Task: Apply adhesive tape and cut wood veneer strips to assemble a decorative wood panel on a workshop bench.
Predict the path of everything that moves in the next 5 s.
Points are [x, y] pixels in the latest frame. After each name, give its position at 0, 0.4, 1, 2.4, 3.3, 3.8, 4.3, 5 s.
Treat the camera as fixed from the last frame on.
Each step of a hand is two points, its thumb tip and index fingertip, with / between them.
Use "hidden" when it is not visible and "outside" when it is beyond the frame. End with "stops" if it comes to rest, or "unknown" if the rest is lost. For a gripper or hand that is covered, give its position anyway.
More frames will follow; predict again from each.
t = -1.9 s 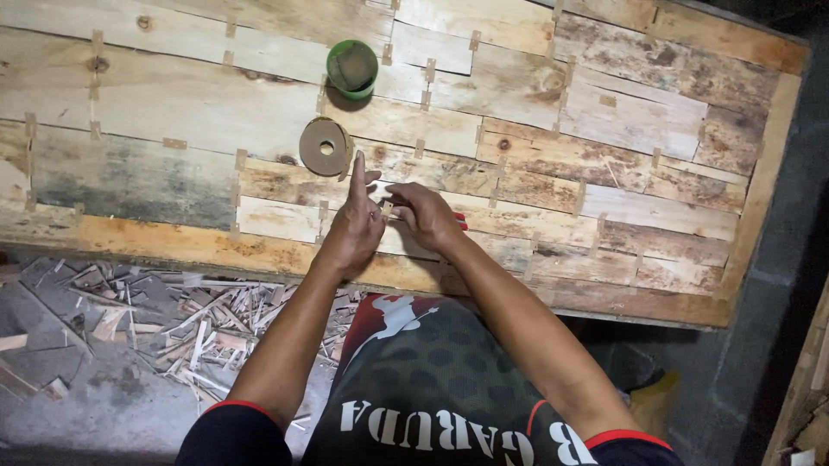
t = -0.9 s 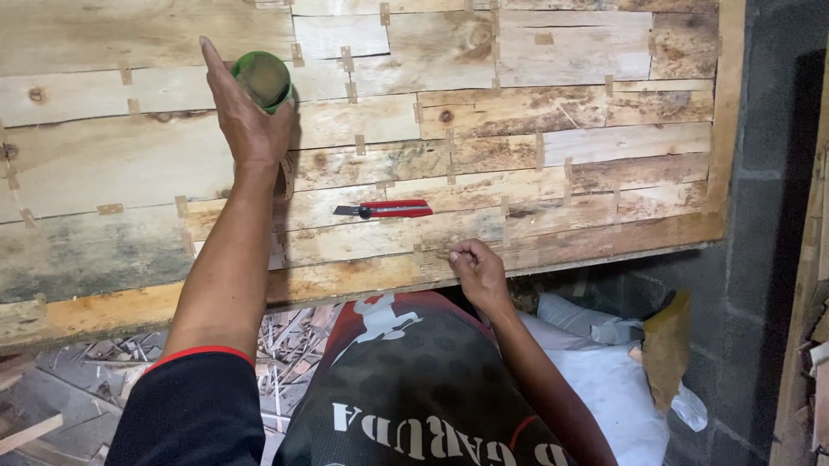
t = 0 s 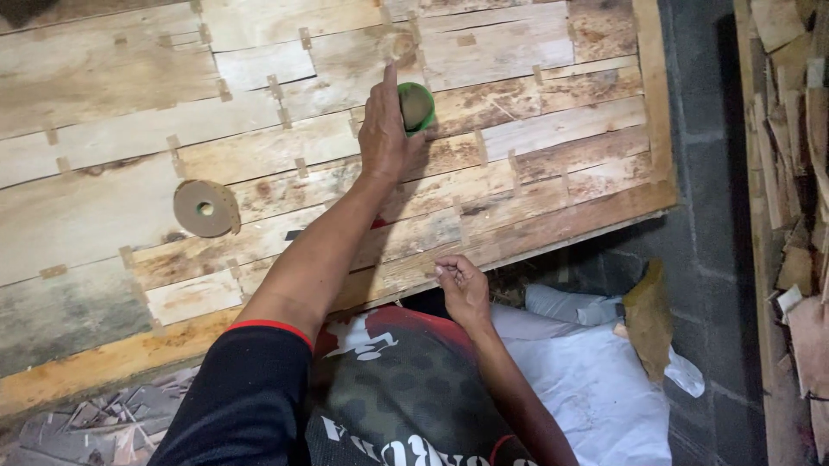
green cup with sponge: [413, 107] [412, 112] [402, 112] [409, 115] [409, 123] [406, 127] [405, 126] [413, 119]
short piece of brown tape: [433, 272] [447, 265] [496, 183] [415, 122] [430, 127] [431, 118] [429, 126] [434, 119]
left hand: [422, 134]/[389, 62] [420, 138]/[397, 85] [425, 141]/[366, 82] [402, 122]/[397, 107] [412, 115]/[388, 114] [422, 117]/[388, 116] [416, 116]/[385, 116] [424, 119]/[414, 101]
right hand: [438, 270]/[437, 263] [453, 264]/[451, 257] [498, 184]/[497, 169] [422, 120]/[429, 107] [447, 128]/[457, 113] [429, 119]/[445, 109] [441, 121]/[456, 112] [436, 119]/[446, 104]

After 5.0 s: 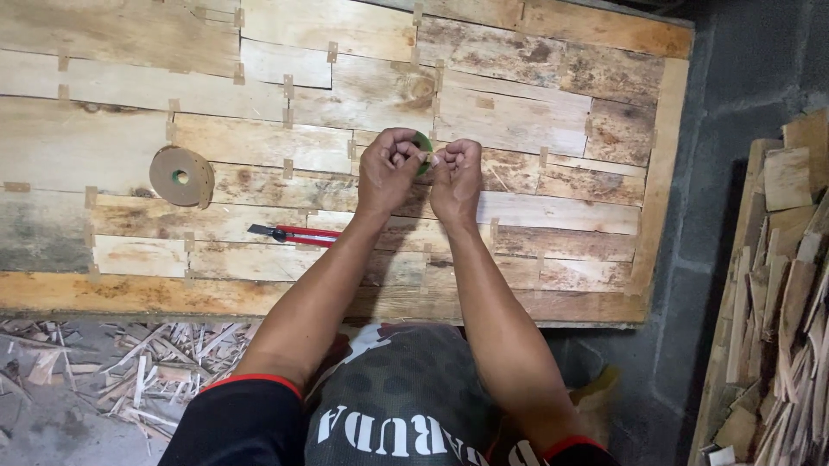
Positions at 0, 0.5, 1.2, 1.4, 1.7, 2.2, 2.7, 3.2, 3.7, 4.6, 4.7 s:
short piece of brown tape: [433, 158] [433, 156] [417, 150] [417, 152] [420, 149] [488, 163] [642, 156] [672, 95] [673, 74] [663, 71] [663, 71]
left hand: [423, 156]/[418, 136] [419, 153]/[409, 133] [410, 146]/[392, 124] [403, 149]/[391, 127] [405, 147]/[392, 126] [468, 164]/[450, 142] [579, 166]/[570, 149] [617, 151]/[625, 107] [618, 129]/[631, 96] [626, 141]/[643, 94] [624, 141]/[642, 95]
right hand: [435, 157]/[449, 147] [445, 160]/[450, 148] [431, 192]/[422, 147] [431, 189]/[432, 144] [437, 195]/[430, 145] [484, 161]/[481, 162] [629, 149]/[628, 149] [662, 96]/[661, 97] [655, 78]/[656, 75] [643, 76]/[646, 73] [641, 77]/[645, 73]

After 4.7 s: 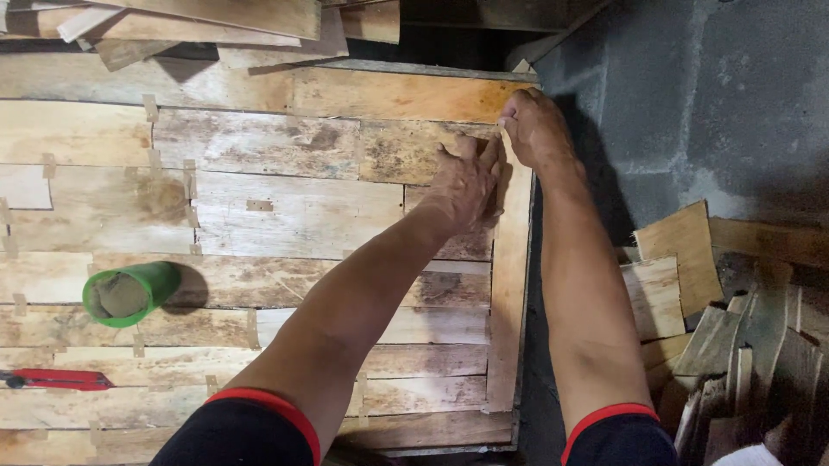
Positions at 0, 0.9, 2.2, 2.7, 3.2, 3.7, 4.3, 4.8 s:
red utility knife: [54, 378] [54, 378] [54, 378] [54, 378] [54, 378] [54, 378] [54, 378] [71, 362]
left hand: [481, 215]/[500, 150] [493, 224]/[500, 157] [491, 230]/[496, 161] [491, 227]/[486, 164] [309, 372]/[322, 371] [94, 414]/[101, 428] outside outside
right hand: [503, 121]/[508, 116] [494, 122]/[522, 112] [502, 147]/[529, 94] [505, 263]/[518, 235] [426, 372]/[443, 347] [218, 396]/[213, 377] [96, 404]/[84, 383] [86, 392]/[78, 369]

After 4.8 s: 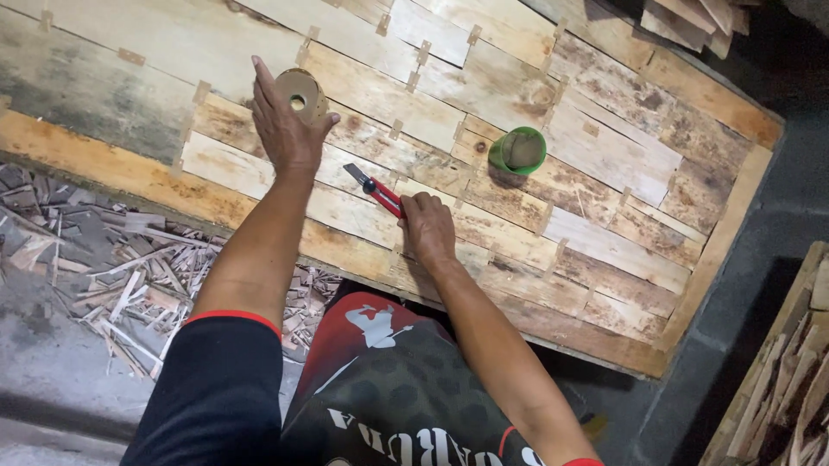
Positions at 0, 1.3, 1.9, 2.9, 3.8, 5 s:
brown paper tape roll: [299, 101] [426, 131] [422, 131] [426, 129] [417, 131] [417, 131]
red utility knife: [382, 195] [470, 242] [485, 220] [451, 175] [437, 194] [448, 229]
short piece of brown tape: hidden hidden hidden hidden [407, 153] [530, 164]
left hand: [339, 118]/[251, 59] [424, 163]/[422, 166] [423, 158]/[424, 154] [414, 166]/[431, 141] [411, 159]/[421, 116] [522, 153]/[529, 126]
right hand: [399, 221]/[403, 201] [469, 272]/[472, 261] [491, 247]/[495, 237] [484, 201]/[482, 193] [457, 217]/[453, 211] [536, 168]/[537, 166]

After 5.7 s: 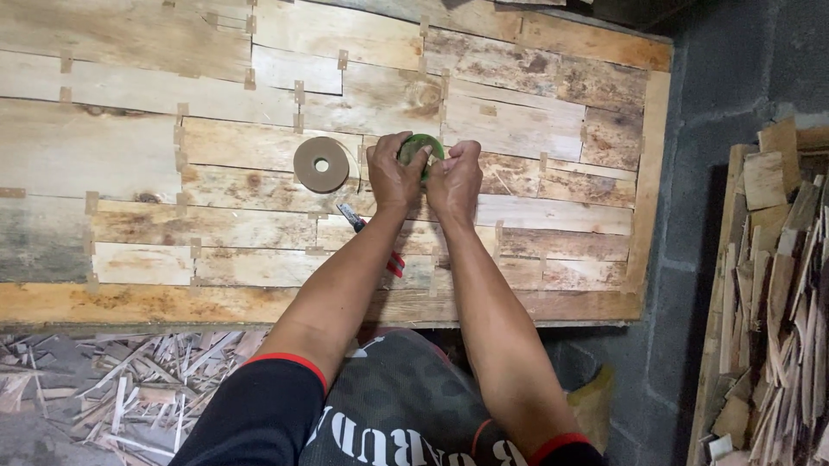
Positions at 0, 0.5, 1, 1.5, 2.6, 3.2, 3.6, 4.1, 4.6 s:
short piece of brown tape: [434, 160] [437, 157] [438, 159] [432, 156] [474, 165] [656, 167] [687, 110] [681, 90] [677, 81]
left hand: [426, 152]/[409, 136] [415, 144]/[403, 125] [425, 152]/[411, 120] [420, 148]/[408, 117] [448, 163]/[426, 145] [540, 201]/[545, 179] [587, 221]/[603, 188] [627, 212]/[644, 185] [624, 212]/[643, 187]
right hand: [440, 160]/[453, 151] [446, 162]/[463, 157] [445, 161]/[458, 153] [432, 196]/[437, 148] [464, 163]/[463, 165] [632, 165]/[633, 163] [662, 116]/[662, 115] [653, 105]/[654, 93] [646, 90]/[650, 86]

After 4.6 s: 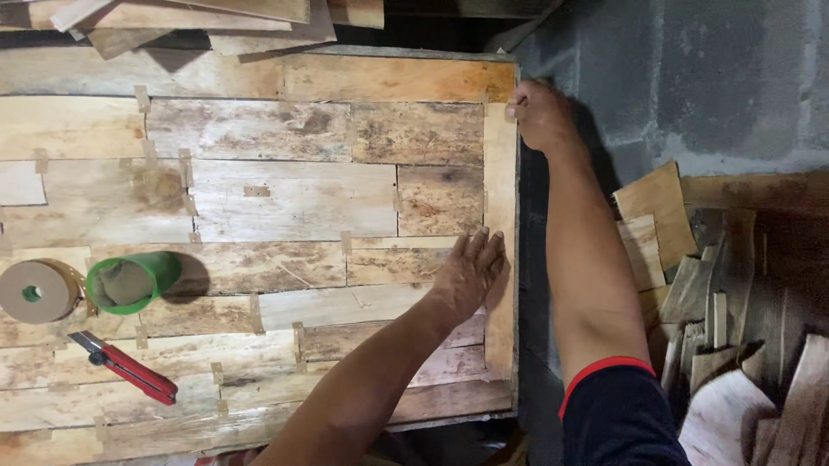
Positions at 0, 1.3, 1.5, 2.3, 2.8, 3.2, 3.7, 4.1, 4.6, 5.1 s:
left hand: [476, 288]/[504, 250] [471, 287]/[498, 255] [470, 289]/[498, 254] [470, 284]/[502, 251] [467, 283]/[498, 249] [466, 282]/[499, 251] [375, 363]/[397, 335] [193, 428]/[190, 420] [34, 380]/[28, 385] [61, 301]/[58, 296]
right hand: [511, 109]/[517, 102] [500, 109]/[516, 96] [502, 110]/[518, 99] [500, 99]/[516, 103] [496, 110]/[509, 106] [500, 131]/[517, 122] [504, 225]/[524, 201] [468, 306]/[488, 280] [163, 410]/[166, 396] [118, 402]/[116, 382]

